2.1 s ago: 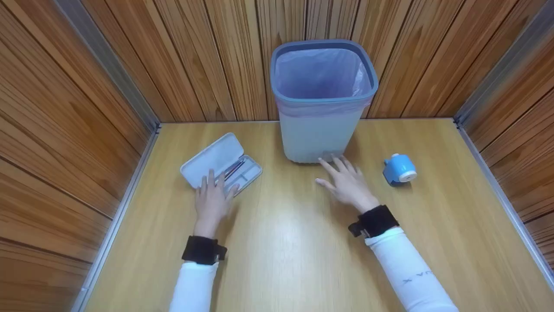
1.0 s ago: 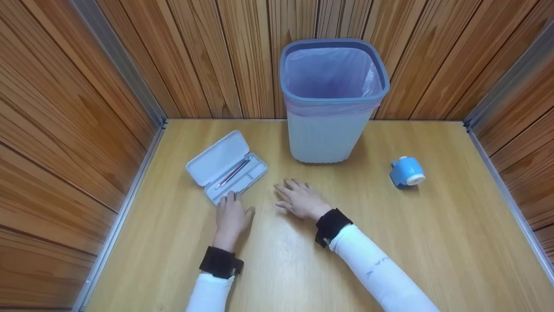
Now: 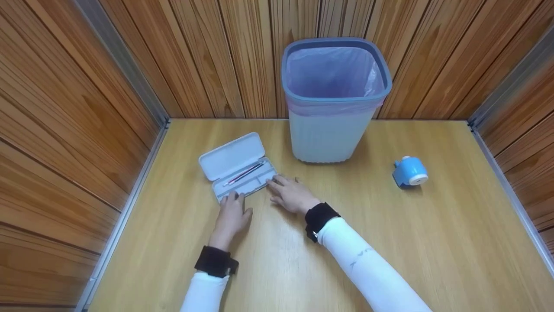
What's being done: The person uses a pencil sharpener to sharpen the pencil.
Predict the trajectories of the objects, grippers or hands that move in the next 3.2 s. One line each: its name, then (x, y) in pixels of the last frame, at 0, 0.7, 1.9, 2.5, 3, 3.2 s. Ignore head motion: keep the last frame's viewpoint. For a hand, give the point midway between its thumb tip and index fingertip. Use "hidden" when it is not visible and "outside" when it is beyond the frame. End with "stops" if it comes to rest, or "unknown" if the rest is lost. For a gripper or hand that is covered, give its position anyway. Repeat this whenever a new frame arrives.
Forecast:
light gray hinged pencil case: (238, 168) (247, 169) (257, 177) stops
dark striped pencil: (246, 172) (254, 175) (263, 183) stops
left hand: (251, 202) (253, 204) (254, 211) (253, 209) (261, 192) (262, 187)
right hand: (273, 190) (275, 199) (277, 215) (279, 215) (316, 188) (338, 178)

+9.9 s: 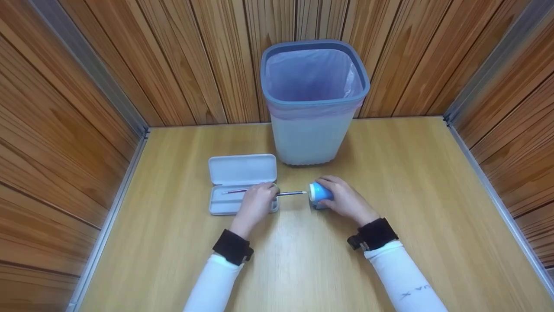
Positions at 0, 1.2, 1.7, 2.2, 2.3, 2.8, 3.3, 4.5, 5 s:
left hand: (280, 194) (291, 195) (289, 194) (289, 196) (290, 195) (291, 196) (291, 194) (300, 193) (300, 193)

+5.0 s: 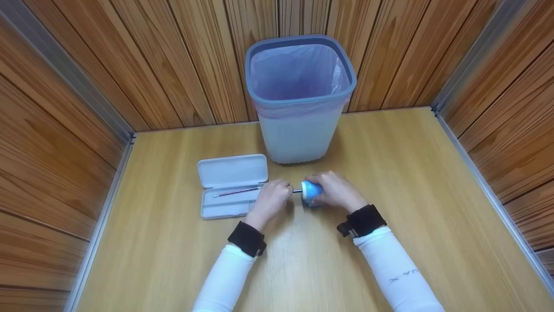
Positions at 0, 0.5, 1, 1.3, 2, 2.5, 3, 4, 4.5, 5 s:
left hand: (292, 192) (292, 192) (286, 195) (287, 194) (312, 189) (316, 192) (316, 194) (318, 194) (317, 190) (317, 188)
right hand: (312, 192) (311, 193) (306, 196) (305, 194) (330, 199) (332, 196) (332, 196) (333, 188) (331, 182) (330, 178)

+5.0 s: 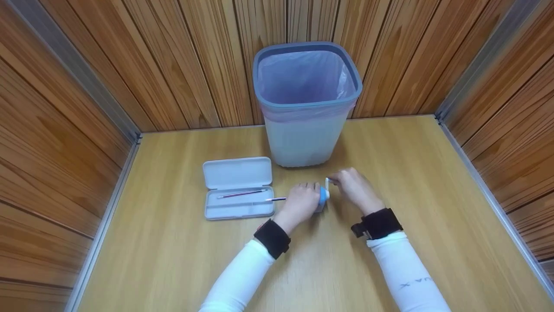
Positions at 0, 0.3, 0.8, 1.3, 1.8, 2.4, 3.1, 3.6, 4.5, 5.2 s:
right hand: (334, 182) (333, 182) (332, 181) (333, 183) (332, 188) (334, 198) (332, 207) (333, 213) (333, 214) (337, 214)

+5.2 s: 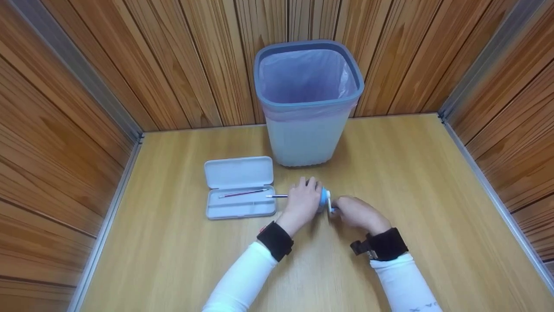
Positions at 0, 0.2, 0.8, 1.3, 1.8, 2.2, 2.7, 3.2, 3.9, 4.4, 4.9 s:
right hand: (339, 214) (339, 211) (338, 206) (337, 196) (336, 189) (336, 188) (337, 184) (337, 182) (333, 187) (335, 198) (335, 204)

